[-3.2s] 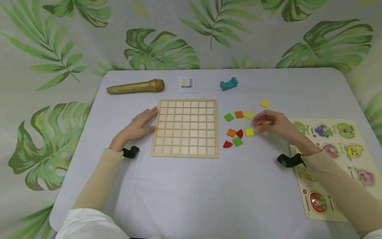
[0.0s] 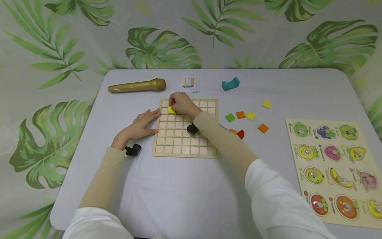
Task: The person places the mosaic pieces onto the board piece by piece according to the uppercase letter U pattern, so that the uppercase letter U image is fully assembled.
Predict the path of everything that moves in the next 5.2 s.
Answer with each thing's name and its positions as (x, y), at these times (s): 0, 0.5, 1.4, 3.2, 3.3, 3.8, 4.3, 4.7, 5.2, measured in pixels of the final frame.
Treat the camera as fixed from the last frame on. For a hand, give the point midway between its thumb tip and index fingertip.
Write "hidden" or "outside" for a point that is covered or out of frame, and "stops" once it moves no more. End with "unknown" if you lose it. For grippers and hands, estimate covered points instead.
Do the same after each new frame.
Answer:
yellow square tile: (251, 116) (251, 116) (251, 116) (253, 117) (253, 116) (235, 110) (202, 110) (180, 114) (171, 117)
right hand: (175, 107) (175, 108) (227, 99) (256, 114) (256, 113) (237, 107) (204, 108) (184, 112) (176, 114)

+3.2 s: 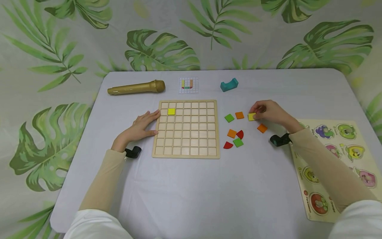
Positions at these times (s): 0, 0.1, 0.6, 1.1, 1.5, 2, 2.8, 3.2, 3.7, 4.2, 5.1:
yellow square tile: (252, 117) (252, 116) (234, 110) (201, 111) (179, 115) (170, 118) stops
right hand: (254, 114) (255, 113) (235, 107) (203, 108) (183, 113) (175, 115) (193, 108) (223, 102) (262, 97) (268, 101) (262, 103)

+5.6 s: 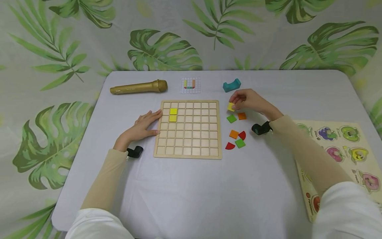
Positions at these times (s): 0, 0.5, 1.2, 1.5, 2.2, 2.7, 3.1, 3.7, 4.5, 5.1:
yellow square tile: (231, 107) (194, 113) (171, 126) stops
red quarter-circle tile: (242, 135) (242, 135) (242, 135) (242, 135) (242, 135) (242, 135) (242, 135) (245, 135) (221, 127) (179, 131)
right hand: (233, 105) (197, 112) (175, 123) (177, 123) (224, 110) (243, 114) (244, 129) (245, 135) (223, 126) (183, 129)

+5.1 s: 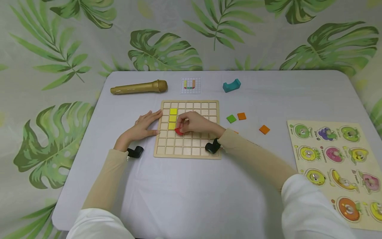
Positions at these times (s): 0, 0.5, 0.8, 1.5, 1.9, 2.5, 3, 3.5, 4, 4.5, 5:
red quarter-circle tile: (179, 131) (171, 133) stops
green square tile: (231, 119) (231, 119) (231, 119) (231, 119) (231, 119) (231, 119) (231, 118) (220, 120) (192, 128) (179, 133) (179, 134)
right hand: (182, 129) (175, 131) (176, 131) (211, 119) (236, 113) (236, 116) (234, 117) (222, 117) (193, 126) (182, 131) (185, 129)

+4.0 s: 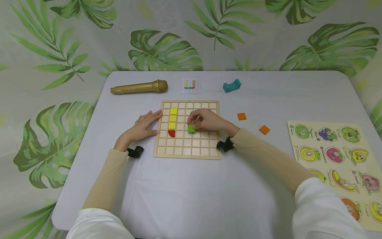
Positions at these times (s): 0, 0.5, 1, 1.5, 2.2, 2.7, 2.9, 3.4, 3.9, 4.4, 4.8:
green square tile: (192, 128) (179, 133) stops
green square tile: (240, 143) (240, 143) (240, 143) (240, 143) (240, 143) (240, 143) (241, 143) (232, 137) (200, 134) (188, 134) (188, 134)
right hand: (194, 126) (182, 131) (185, 129) (214, 124) (241, 132) (242, 142) (243, 141) (234, 133) (203, 130) (191, 131) (193, 130)

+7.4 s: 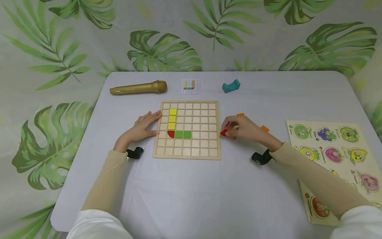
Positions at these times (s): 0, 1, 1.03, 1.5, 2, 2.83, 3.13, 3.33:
red quarter-circle tile: (224, 133) (195, 135) stops
right hand: (226, 133) (196, 132) (196, 132) (197, 130) (221, 124) (235, 132) stops

